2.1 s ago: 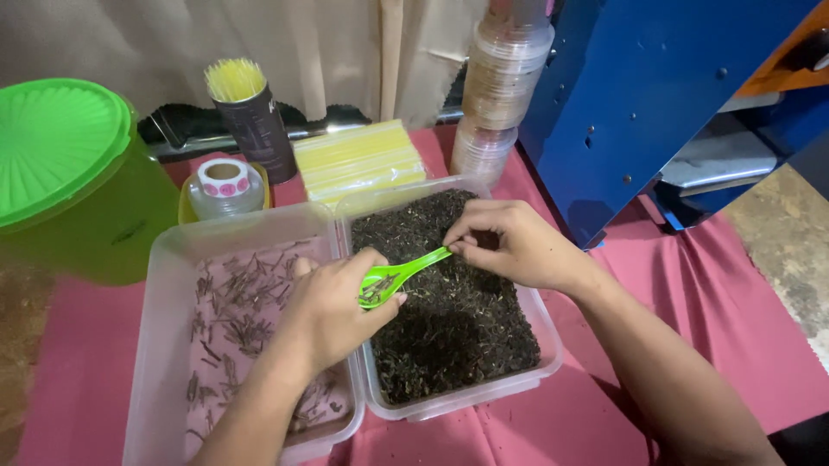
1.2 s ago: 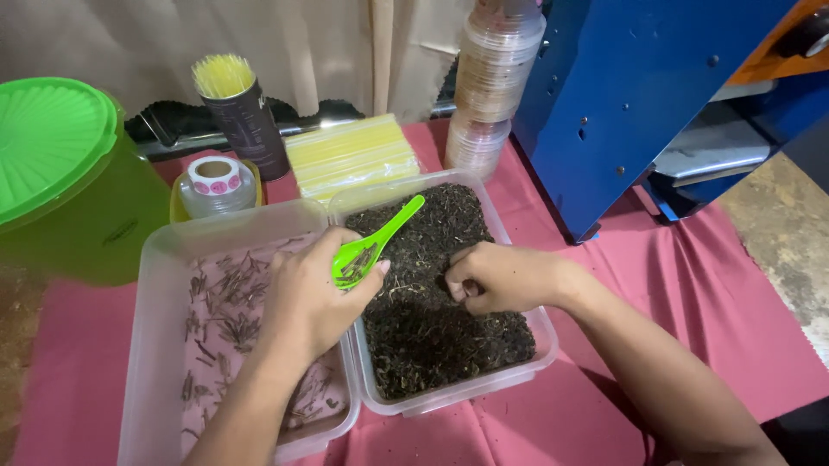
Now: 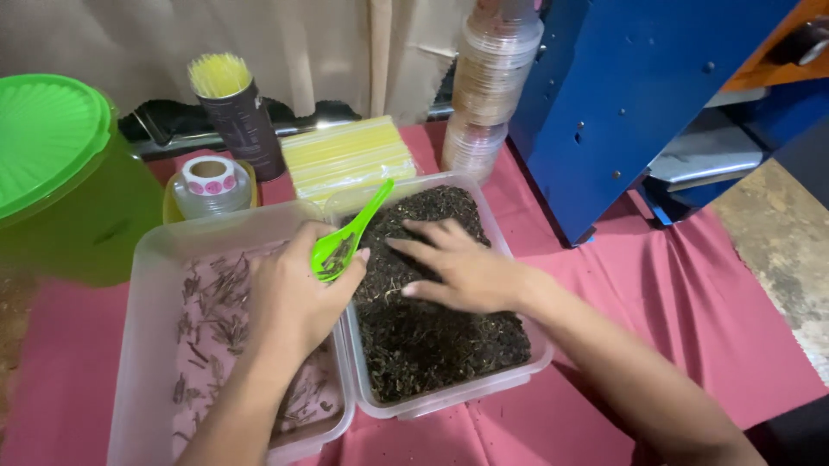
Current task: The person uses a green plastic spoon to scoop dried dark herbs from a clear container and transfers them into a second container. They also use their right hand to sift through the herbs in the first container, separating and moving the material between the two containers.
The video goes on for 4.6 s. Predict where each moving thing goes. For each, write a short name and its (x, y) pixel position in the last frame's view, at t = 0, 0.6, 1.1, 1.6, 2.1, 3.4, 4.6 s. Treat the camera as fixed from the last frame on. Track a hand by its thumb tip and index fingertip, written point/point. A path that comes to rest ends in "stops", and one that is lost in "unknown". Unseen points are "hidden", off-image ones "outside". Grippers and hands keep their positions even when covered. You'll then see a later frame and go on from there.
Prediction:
green plastic spoon: (348, 237) (349, 238) (354, 237) (356, 237) (384, 252) (410, 278) (278, 248)
left hand: (364, 255)/(336, 235) (367, 258)/(336, 236) (369, 259)/(345, 237) (369, 262)/(348, 241) (396, 281)/(377, 251) (86, 271)/(90, 282) (132, 274)/(138, 278)
right hand: (406, 292)/(395, 246) (448, 354)/(414, 315) (460, 270)/(451, 274) (465, 295)/(448, 298) (462, 305)/(450, 299) (443, 242)/(433, 250) (314, 237)/(308, 244)

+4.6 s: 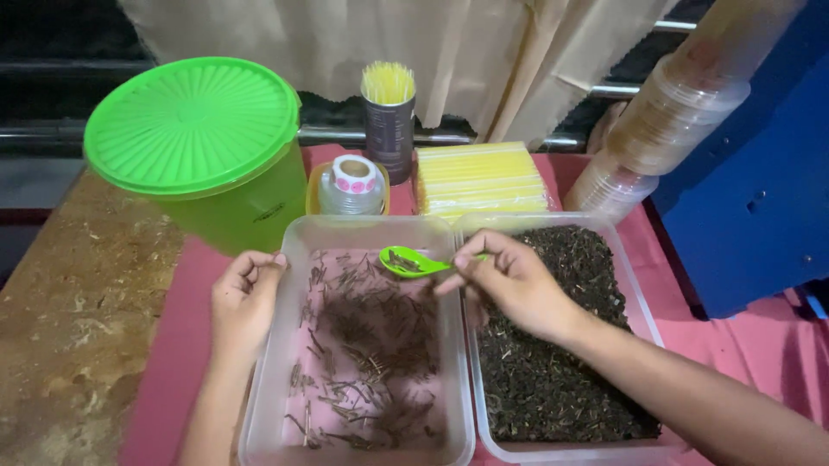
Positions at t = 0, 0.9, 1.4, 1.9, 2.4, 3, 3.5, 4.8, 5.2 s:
green plastic spoon: (422, 265) (418, 273) (416, 267) (395, 268) (379, 264) (382, 260) (381, 265) (347, 260) (333, 264)
right hand: (462, 262)/(450, 266) (430, 275)/(423, 269) (435, 275)/(426, 272) (410, 274)/(403, 270) (398, 269)/(391, 262) (400, 261)/(393, 257) (400, 265)/(397, 258) (378, 269)/(370, 267) (359, 272)/(355, 272)

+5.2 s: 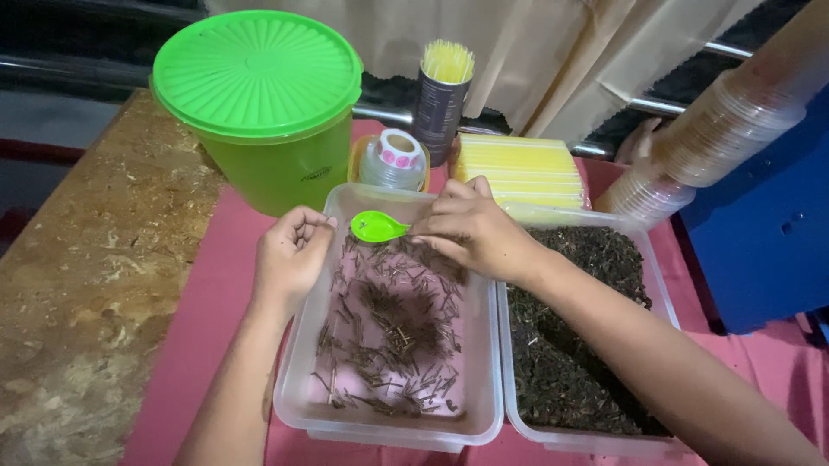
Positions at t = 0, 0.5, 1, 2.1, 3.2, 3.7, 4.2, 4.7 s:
green plastic spoon: (389, 228) (389, 219) (392, 200) (378, 224) (640, 308) (655, 347) (632, 354) (625, 360)
left hand: (329, 227)/(331, 230) (333, 228)/(333, 229) (330, 226)/(331, 229) (331, 228)/(333, 232) (347, 239)/(353, 239) (639, 352)/(649, 297) (607, 360)/(605, 328) (608, 370)/(601, 338)
right hand: (413, 239)/(409, 238) (414, 210)/(406, 210) (438, 190)/(426, 190) (404, 229)/(402, 216) (691, 327)/(663, 318) (706, 343)/(699, 342) (681, 347)/(680, 343) (671, 341)/(659, 342)

